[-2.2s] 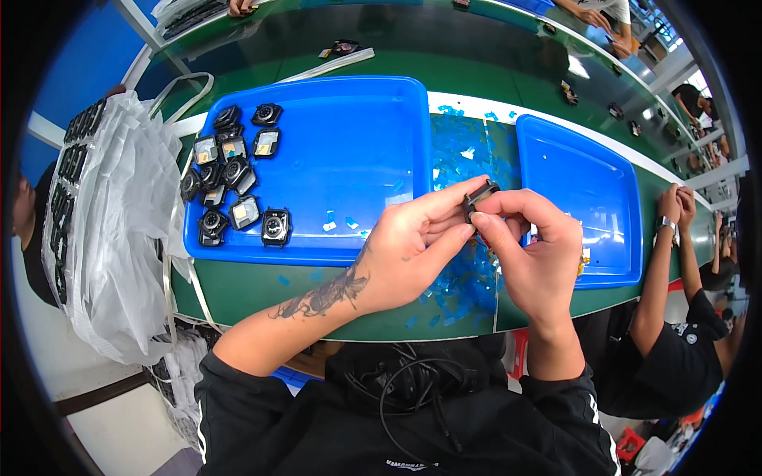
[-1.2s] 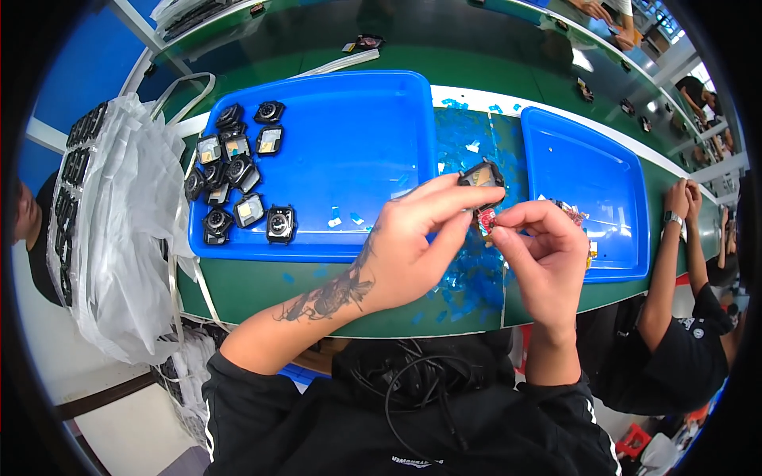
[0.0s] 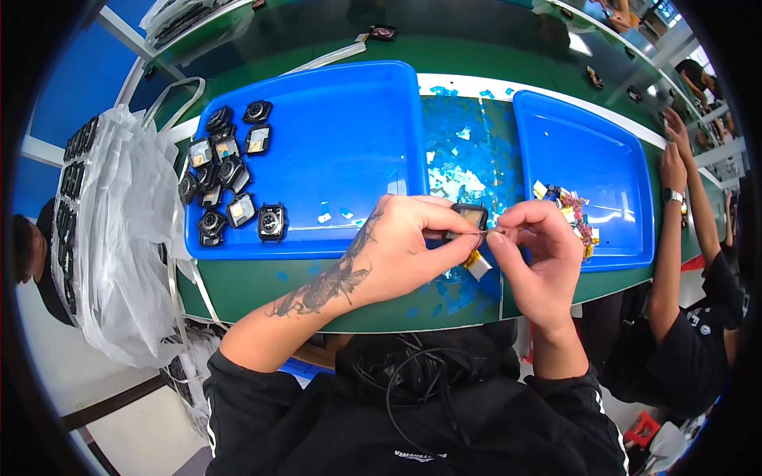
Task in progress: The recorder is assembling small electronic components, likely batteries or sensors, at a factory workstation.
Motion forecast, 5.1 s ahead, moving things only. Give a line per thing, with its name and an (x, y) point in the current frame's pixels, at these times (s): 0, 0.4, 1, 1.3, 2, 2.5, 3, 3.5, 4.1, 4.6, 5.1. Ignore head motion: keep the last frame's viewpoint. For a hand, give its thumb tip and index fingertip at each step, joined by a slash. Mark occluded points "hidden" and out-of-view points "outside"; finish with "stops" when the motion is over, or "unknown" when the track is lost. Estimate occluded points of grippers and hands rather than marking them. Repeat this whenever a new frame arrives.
black watch case: (467, 219) (465, 200) (470, 206) (412, 216) (539, 66) (569, 63) stops
black watch case: (272, 221) (272, 221) (272, 221) (272, 221) (273, 217) (394, 175) (453, 170) (452, 181) (445, 181) (456, 208) (464, 160)
red circuit board with battery: (480, 252) (473, 237) (473, 238) (418, 256) (526, 59) (559, 53) stops
red circuit board with battery: hidden hidden hidden hidden hidden hidden (516, 223) (489, 216) (484, 207) (494, 208) (504, 209)
left hand: (460, 241)/(474, 229) (469, 231)/(486, 191) (474, 229)/(491, 182) (472, 223)/(461, 138) (287, 230)/(267, 205) (395, 171)/(414, 155) (483, 224)/(492, 189) (473, 232)/(473, 216) (470, 222)/(471, 214) (438, 222)/(466, 180) (449, 176)/(458, 142)
right hand: (492, 236)/(504, 218) (487, 220)/(511, 210) (480, 224)/(504, 180) (488, 212)/(501, 151) (531, 70)/(546, 56) (559, 197)/(557, 188) (532, 209)/(534, 190) (500, 214)/(496, 211) (486, 218)/(487, 182) (475, 230)/(474, 220) (509, 208)/(507, 197)

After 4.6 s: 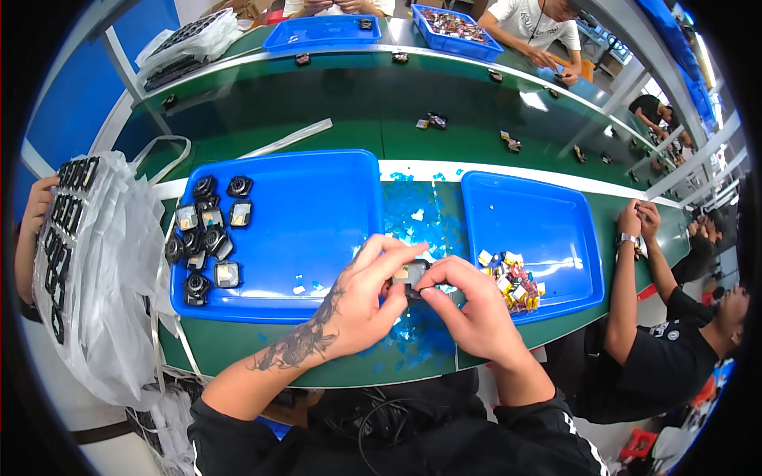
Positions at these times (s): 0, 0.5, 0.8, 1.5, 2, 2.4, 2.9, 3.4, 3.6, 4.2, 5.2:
black watch case: (411, 277) (415, 238) (429, 254) (431, 259) (426, 250) (427, 253) (431, 284) (433, 301) (432, 291) (431, 275) (451, 220)
red circuit board with battery: (440, 276) (449, 276) (431, 286) (425, 294) (426, 289) (432, 288) (439, 313) (444, 316) (444, 317) (437, 298) (454, 259)
left hand: (396, 289)/(419, 254) (404, 252)/(412, 222) (418, 275)/(426, 238) (419, 287)/(429, 249) (416, 272)/(425, 228) (406, 281)/(430, 265) (419, 307)/(432, 290) (419, 313)/(427, 302) (423, 315)/(429, 303) (421, 302)/(435, 272) (422, 274)/(420, 211)
right hand: (427, 294)/(426, 286) (455, 274)/(452, 266) (435, 275)/(436, 256) (435, 274)/(438, 270) (444, 287)/(465, 264) (445, 291)/(455, 281) (448, 316)/(461, 314) (451, 308)/(449, 300) (455, 311)/(458, 302) (446, 297)/(464, 291) (454, 246)/(460, 195)

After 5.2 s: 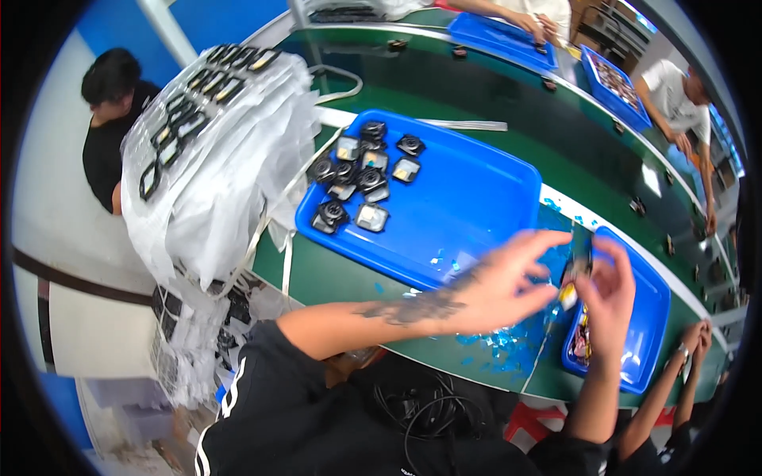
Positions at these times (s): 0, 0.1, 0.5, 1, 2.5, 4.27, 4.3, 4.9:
black watch case: (580, 256) (583, 207) (577, 180) (636, 218) stops
black watch case: (371, 218) (370, 216) (365, 212) (544, 272) (534, 269) (539, 278) stops
red circuit board with battery: (570, 289) (579, 227) (576, 190) (638, 226) stops
red circuit board with battery: hidden hidden hidden hidden (617, 305) (544, 315) (544, 317) (551, 311)
left hand: (547, 290)/(566, 238) (466, 244)/(474, 230) (374, 228)/(358, 212) (533, 287)/(567, 258) (536, 278)/(548, 265) (555, 303)/(554, 306) (555, 303)/(555, 307) (546, 317)/(542, 308)
right hand: (573, 279)/(591, 239) (579, 215)/(587, 186) (575, 182)/(589, 170) (543, 283)/(537, 271) (629, 313)/(633, 312) (561, 308)/(567, 301) (562, 310)/(567, 303) (556, 307)/(563, 305)

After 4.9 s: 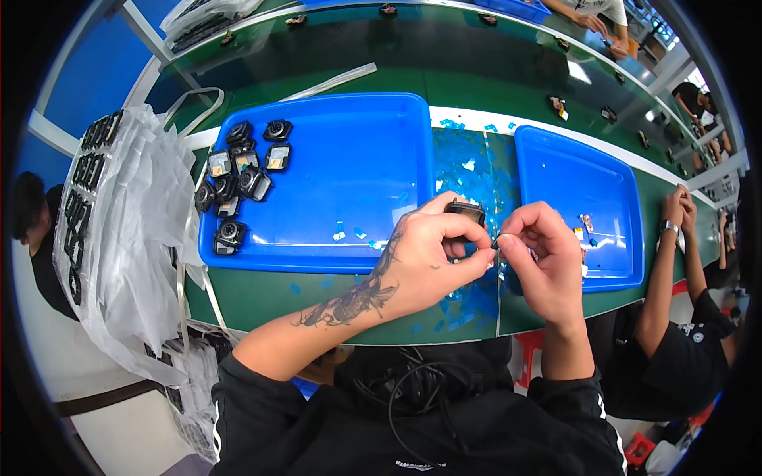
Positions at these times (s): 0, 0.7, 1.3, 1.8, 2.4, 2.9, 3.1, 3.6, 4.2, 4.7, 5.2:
black watch case: (464, 215) (468, 229) (482, 205) (479, 196) (490, 210) (484, 197) (490, 205) (475, 211) (473, 220) (480, 225) (482, 227)
red circuit board with battery: (494, 246) (489, 271) (487, 247) (479, 230) (491, 249) (501, 228) (497, 234) (490, 243) (489, 249) stops
left hand: (490, 256)/(482, 247) (485, 265)/(490, 255) (473, 232)/(481, 183) (475, 224)/(482, 178) (468, 237)/(484, 189) (469, 223)/(472, 158) (467, 228)/(480, 175) (463, 243)/(486, 226) (474, 250)/(482, 236) (480, 249)/(497, 209) (478, 247)/(498, 211)
right hand: (499, 240)/(507, 235) (499, 252)/(494, 235) (488, 227)/(492, 218) (488, 214)/(491, 206) (492, 222)/(522, 220) (504, 252)/(516, 230) (510, 247)/(515, 230) (501, 238)/(493, 239) (503, 241)/(499, 231) (493, 242)/(517, 216) (488, 242)/(507, 212)

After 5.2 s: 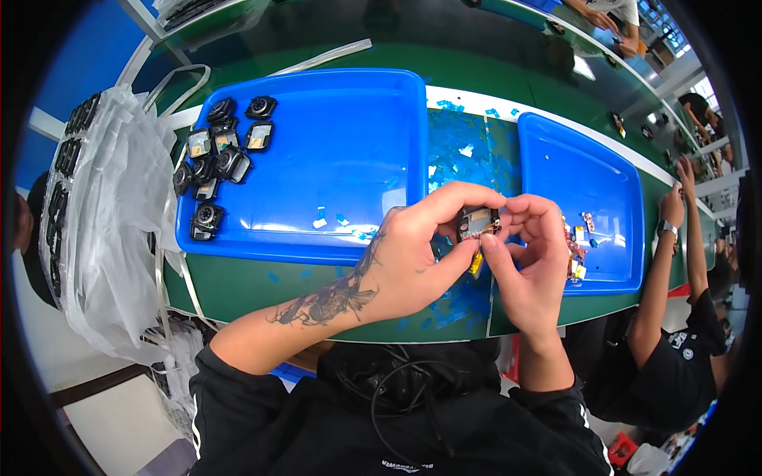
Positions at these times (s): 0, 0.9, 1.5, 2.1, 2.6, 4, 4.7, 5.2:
black watch case: (479, 223) (491, 146) (560, 77) stops
black watch case: (260, 136) (260, 136) (303, 143) (476, 200) (452, 193) (446, 222) (475, 207) (484, 212)
red circuit board with battery: (480, 250) (488, 178) (551, 81) stops
red circuit board with battery: hidden hidden hidden hidden (582, 233) (478, 246) (476, 239) (471, 258)
left hand: (473, 244)/(497, 205) (431, 190)/(437, 127) (288, 152)/(298, 128) (459, 183)/(471, 185) (453, 202)/(467, 178) (475, 243)/(477, 234) (465, 234)/(476, 185) (462, 237)/(483, 189)
right hand: (483, 238)/(507, 206) (505, 160)/(511, 128) (511, 70)/(517, 65) (488, 210)/(477, 207) (597, 248)/(601, 243) (488, 235)/(491, 220) (482, 230)/(488, 214) (485, 231)/(494, 223)

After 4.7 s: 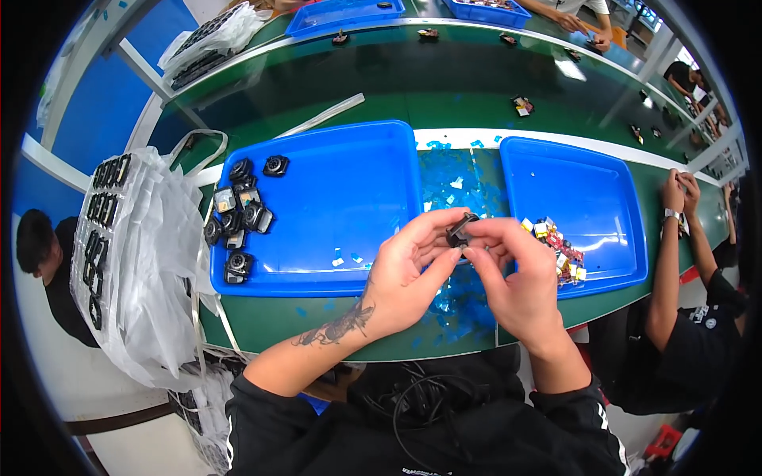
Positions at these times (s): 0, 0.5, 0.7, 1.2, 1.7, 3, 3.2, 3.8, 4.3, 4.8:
black watch case: (462, 231) (471, 233) (476, 246) (473, 234) (464, 261) (457, 233) (475, 161) (488, 100) stops
black watch case: (252, 215) (252, 215) (252, 215) (252, 215) (252, 215) (252, 215) (252, 215) (270, 220) (375, 170) (429, 205)
red circuit board with battery: (467, 258) (465, 275) (471, 274) (480, 280) (474, 266) (466, 233) (482, 163) (483, 91) stops
red circuit board with battery: hidden hidden hidden hidden hidden hidden hidden hidden (574, 258) (579, 238)
left hand: (457, 255)/(462, 212) (455, 258)/(468, 214) (455, 263)/(472, 218) (460, 262)/(481, 245) (466, 284)/(470, 268) (457, 255)/(447, 209) (431, 216)/(422, 169) (281, 228)/(265, 202) (353, 162)/(375, 155) (445, 239)/(454, 220)
right hand: (471, 249)/(473, 235) (474, 250)/(479, 242) (484, 252)/(502, 247) (493, 269)/(496, 256) (493, 273)/(498, 261) (470, 249)/(476, 207) (488, 168)/(484, 127) (524, 97)/(528, 85) (577, 273)/(583, 253) (578, 244)/(589, 232)

